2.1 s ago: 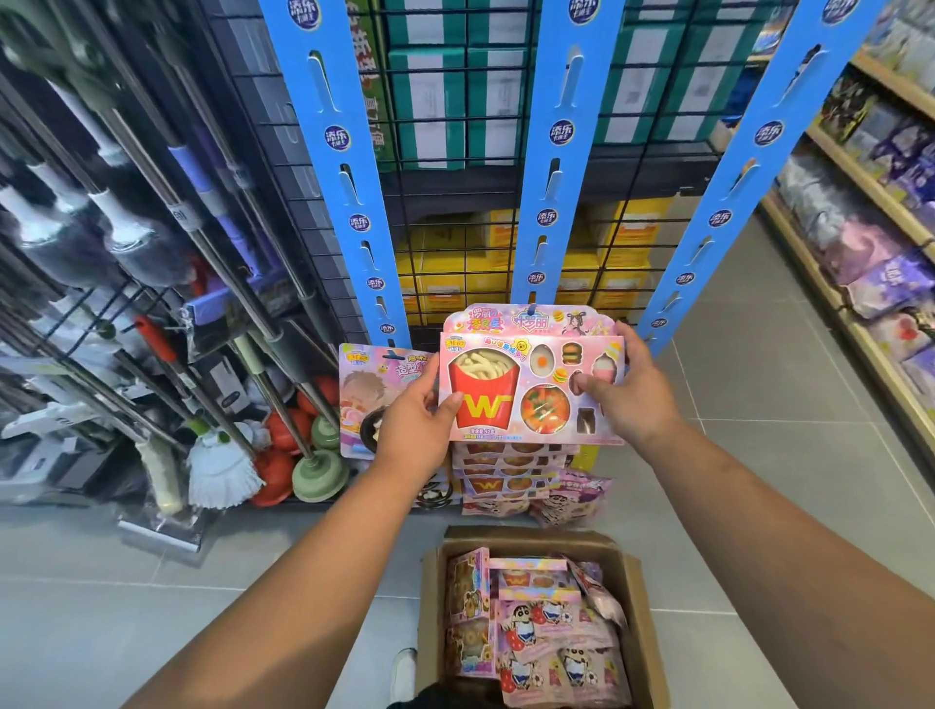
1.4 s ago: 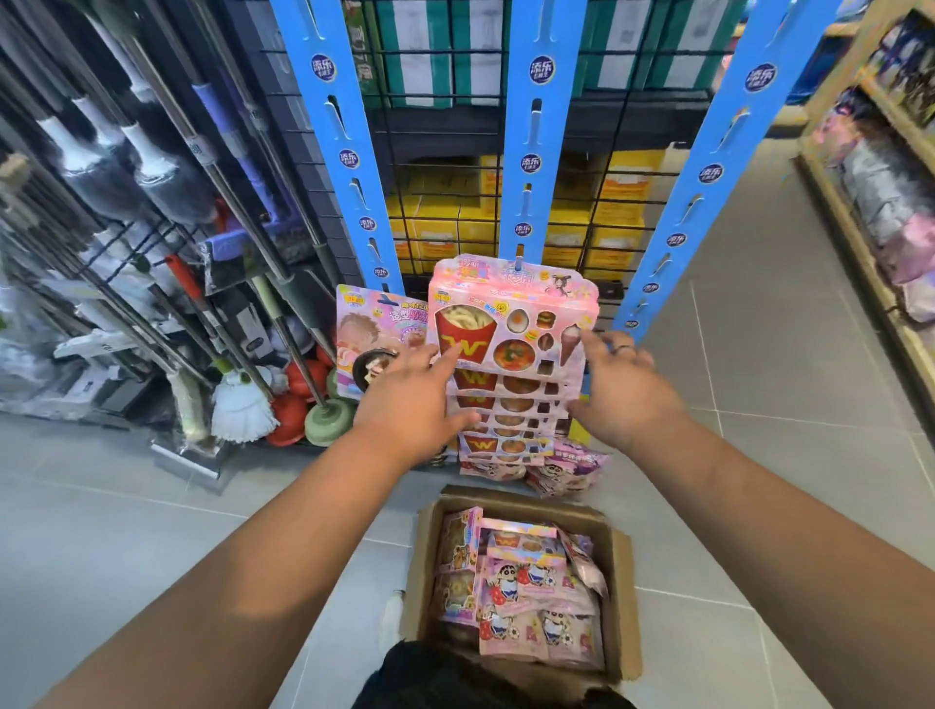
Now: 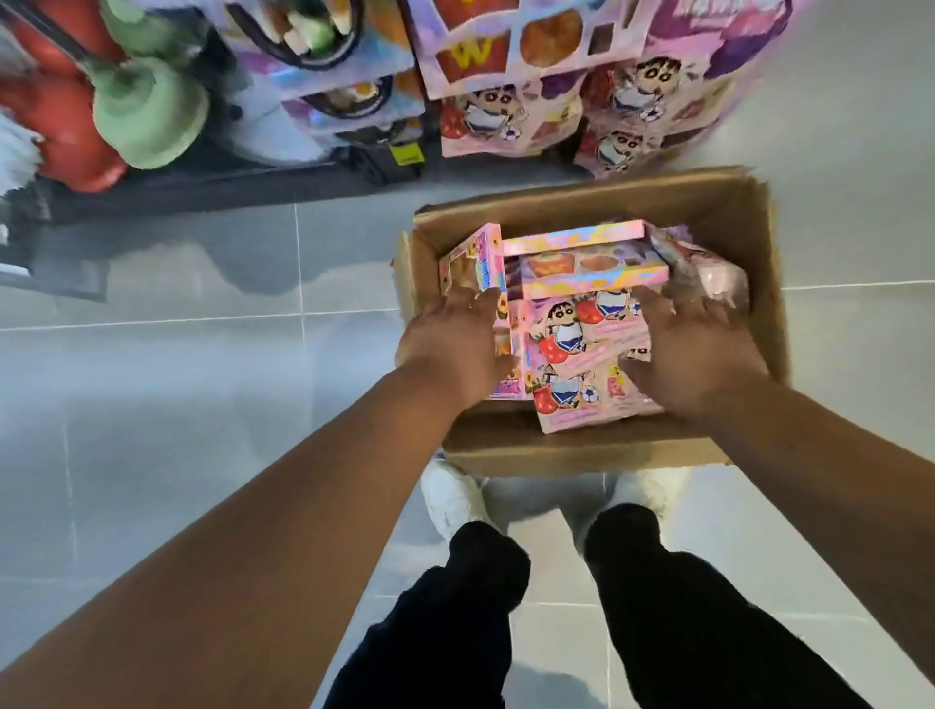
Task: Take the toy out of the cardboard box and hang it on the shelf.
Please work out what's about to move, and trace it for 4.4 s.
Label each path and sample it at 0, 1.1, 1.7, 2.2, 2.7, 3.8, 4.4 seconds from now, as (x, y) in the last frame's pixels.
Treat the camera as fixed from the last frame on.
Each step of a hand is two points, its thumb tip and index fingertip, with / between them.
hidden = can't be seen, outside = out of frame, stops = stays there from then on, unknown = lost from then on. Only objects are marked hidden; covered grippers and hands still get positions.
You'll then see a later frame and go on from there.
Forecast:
purple-blue fast-food toy box: (592, 272) (594, 312) (504, 300) (506, 308) (496, 327) hidden hidden
purple-blue fast-food toy box: (574, 238) (574, 238) (574, 238) (599, 255) (692, 248) hidden hidden
left hand: (513, 351)/(492, 282) (540, 303)/(541, 307) (460, 294)/(438, 279) (449, 304)/(432, 290) (405, 323)/(393, 298) unknown
right hand: (618, 352)/(638, 279) (628, 351)/(617, 311) (621, 289)/(594, 245) (647, 284)/(626, 246) (755, 287)/(731, 241) unknown

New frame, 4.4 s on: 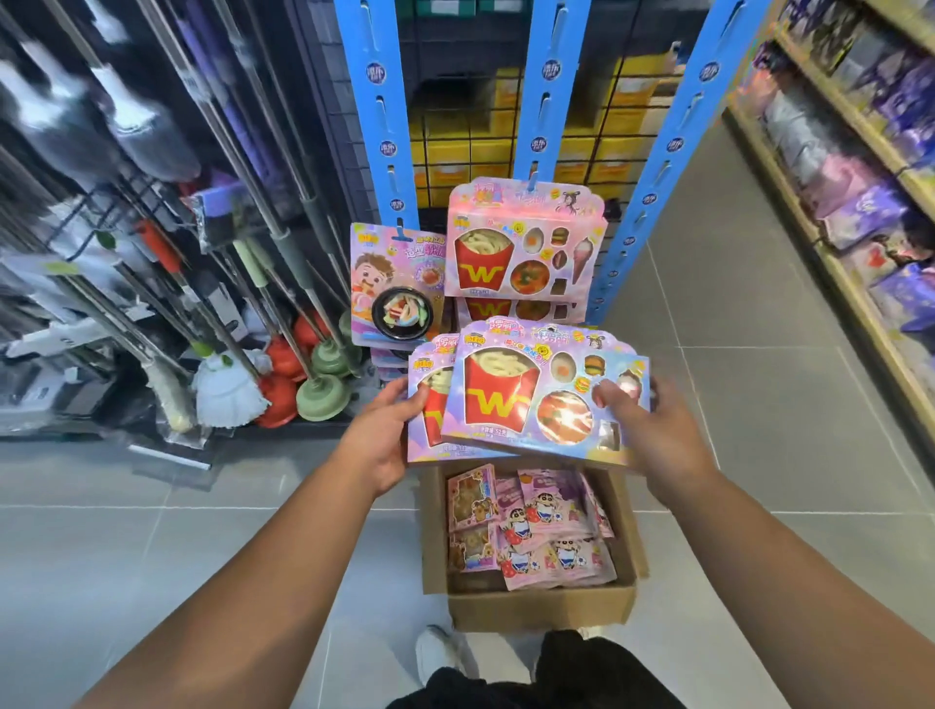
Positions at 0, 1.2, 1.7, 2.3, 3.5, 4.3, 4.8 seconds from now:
purple-blue fast-food toy box: (438, 402) (425, 327) (425, 336) (470, 344) (563, 107) (555, 140) (552, 131)
purple-blue fast-food toy box: (546, 392) (548, 193) (544, 213) (538, 211) (524, 260) stops
left hand: (429, 392)/(433, 379) (432, 294)/(440, 222) (431, 306)/(443, 234) (453, 309)/(464, 249) (468, 95)/(441, 48) (498, 187)/(438, 97) (529, 314)/(488, 249)
right hand: (604, 382)/(617, 372) (627, 148)/(635, 131) (615, 171)/(616, 159) (603, 193)/(605, 177) (654, 79)/(685, 33) (615, 174)/(662, 95) (604, 309)/(628, 237)

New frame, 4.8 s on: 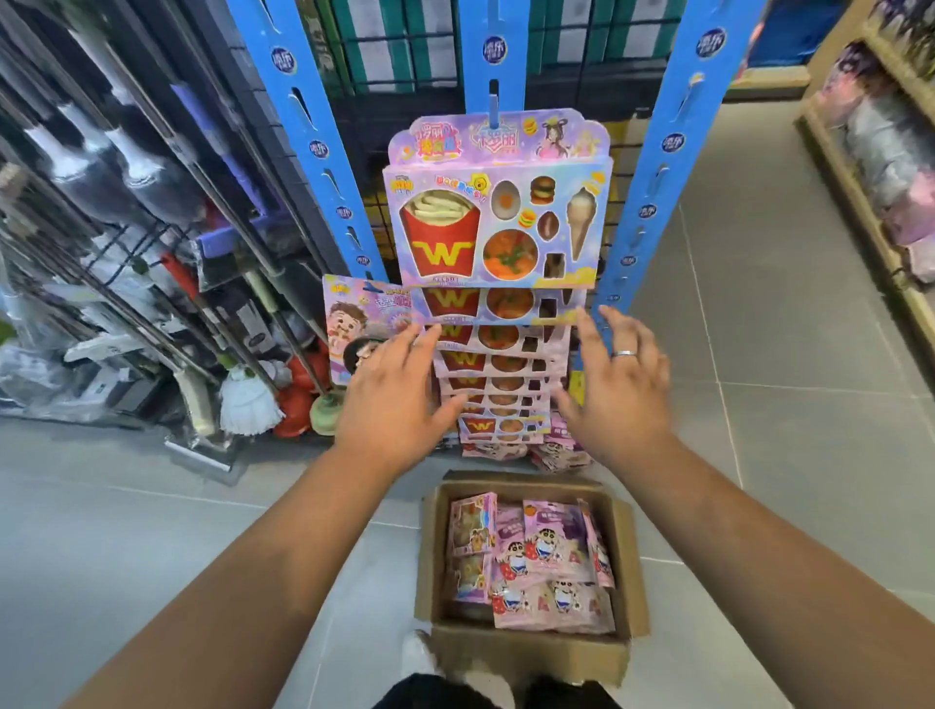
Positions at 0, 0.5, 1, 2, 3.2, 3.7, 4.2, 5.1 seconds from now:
pink capybara toy box: (472, 523) (472, 523) (472, 523) (472, 523) (503, 544) (517, 554) (470, 535) (417, 518)
pink capybara toy box: (469, 576) (469, 576) (469, 576) (483, 580) (503, 596) (474, 565) (420, 532) (356, 484)
left hand: (465, 395)/(432, 323) (451, 532)/(442, 470) (457, 582)/(451, 537) (484, 578)/(480, 559) (482, 574)/(478, 572) (458, 561)/(456, 560) (400, 539)/(402, 532) (330, 487)/(339, 471)
right hand: (552, 392)/(584, 317) (520, 546)/(543, 490) (508, 593)/(524, 551) (516, 560)/(526, 540) (528, 562)/(531, 551) (544, 580)/(552, 562) (510, 564)/(517, 540) (515, 502)/(560, 484)

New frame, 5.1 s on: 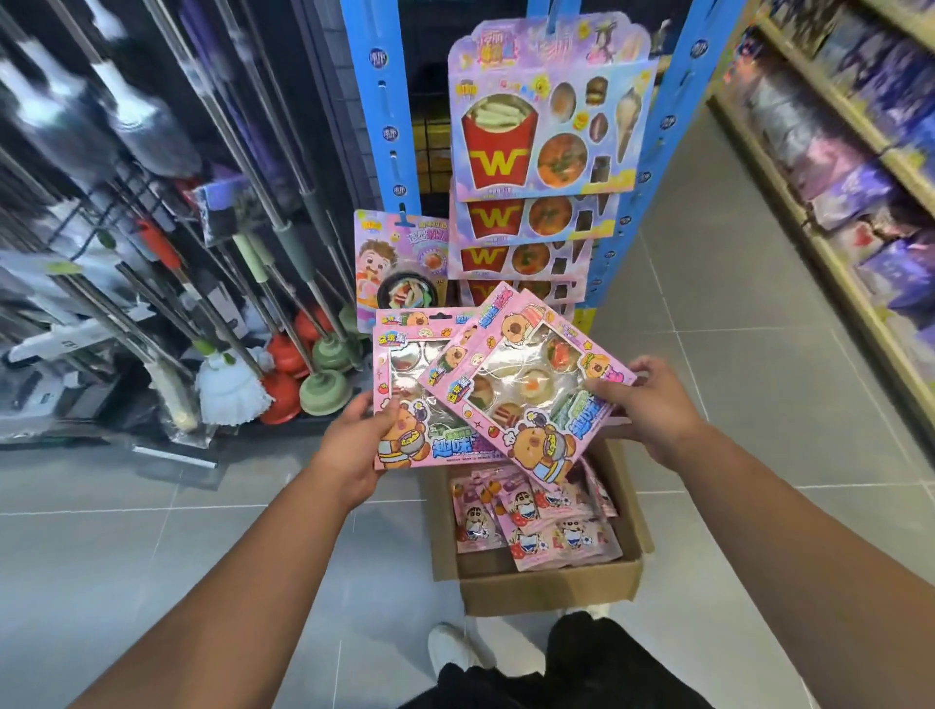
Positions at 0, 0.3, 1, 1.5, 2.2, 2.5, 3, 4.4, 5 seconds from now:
pink capybara toy box: (529, 383) (552, 349) (626, 96) outside (574, 44) (573, 47) (575, 44) (569, 114) (569, 114)
pink capybara toy box: (431, 392) (441, 353) (468, 191) (462, 166) (443, 185) (425, 203) (365, 148) outside outside
left hand: (400, 404)/(403, 391) (419, 360)/(417, 349) (435, 182)/(439, 164) (415, 123)/(424, 100) (410, 145)/(416, 116) (371, 175)/(378, 157) (294, 148)/(307, 126) outside outside
right hand: (586, 384)/(620, 365) (615, 355)/(611, 342) (681, 148)/(671, 125) (648, 55)/(645, 32) (618, 107)/(615, 89) (617, 113)/(612, 94) (616, 115)/(613, 101) outside outside

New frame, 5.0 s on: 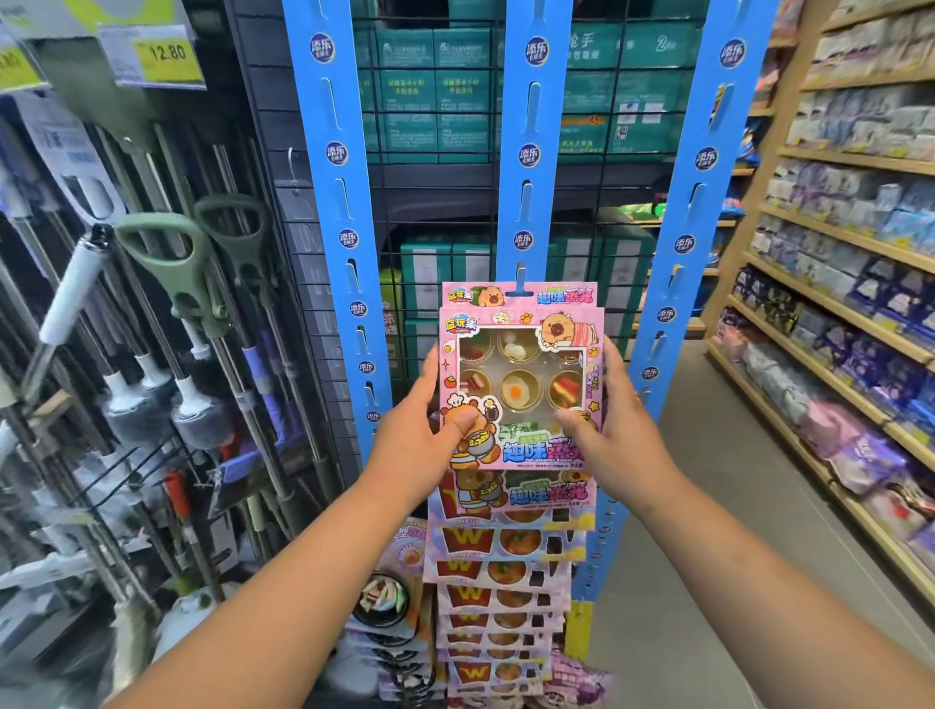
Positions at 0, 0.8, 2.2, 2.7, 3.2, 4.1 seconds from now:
left hand: (473, 407)/(436, 339) (512, 640)/(477, 567) outside outside outside outside
right hand: (559, 411)/(600, 335) (585, 621)/(600, 537) outside outside outside outside

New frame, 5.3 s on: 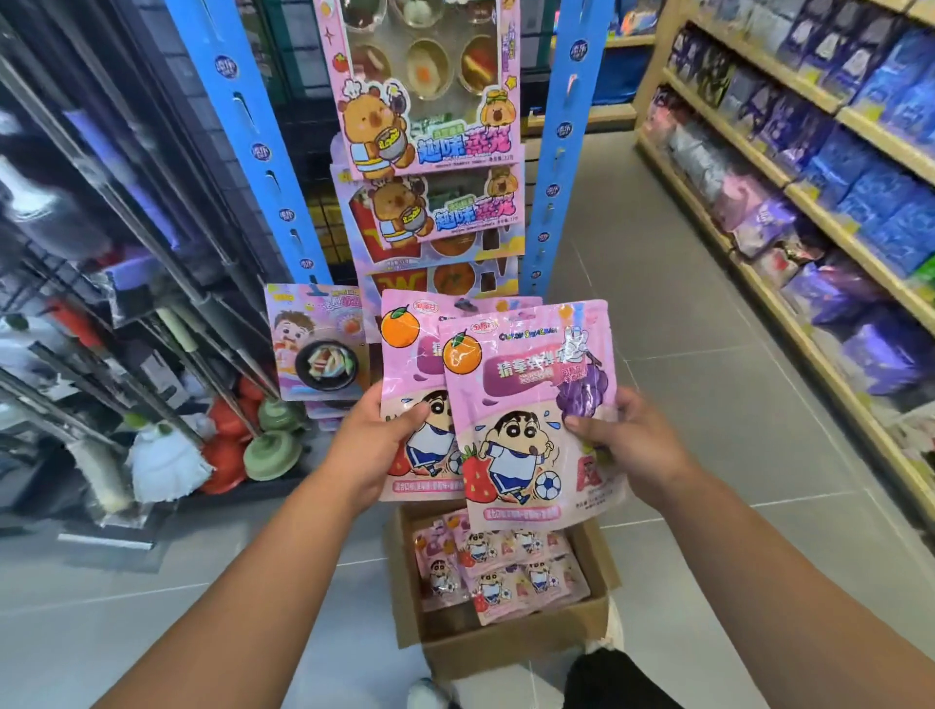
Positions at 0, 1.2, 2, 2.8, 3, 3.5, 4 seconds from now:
pink cartoon candy pouch: (529, 414) (561, 439) (543, 418) (536, 413) (536, 416) (536, 409) hidden
pink cartoon candy pouch: (424, 395) (486, 465) (496, 495) (514, 478) (511, 471) (514, 456) (533, 434)
left hand: (431, 411)/(424, 386) (475, 483)/(461, 469) (483, 514)/(476, 498) (503, 497)/(494, 482) (502, 490)/(491, 476) (504, 473)/(493, 461) (519, 449)/(511, 437)
right hand: (565, 426)/(575, 403) (576, 445)/(573, 430) (553, 426)/(554, 415) (546, 419)/(550, 410) (544, 422)/(546, 411) (548, 426)/(555, 421) (556, 435)/(556, 428)

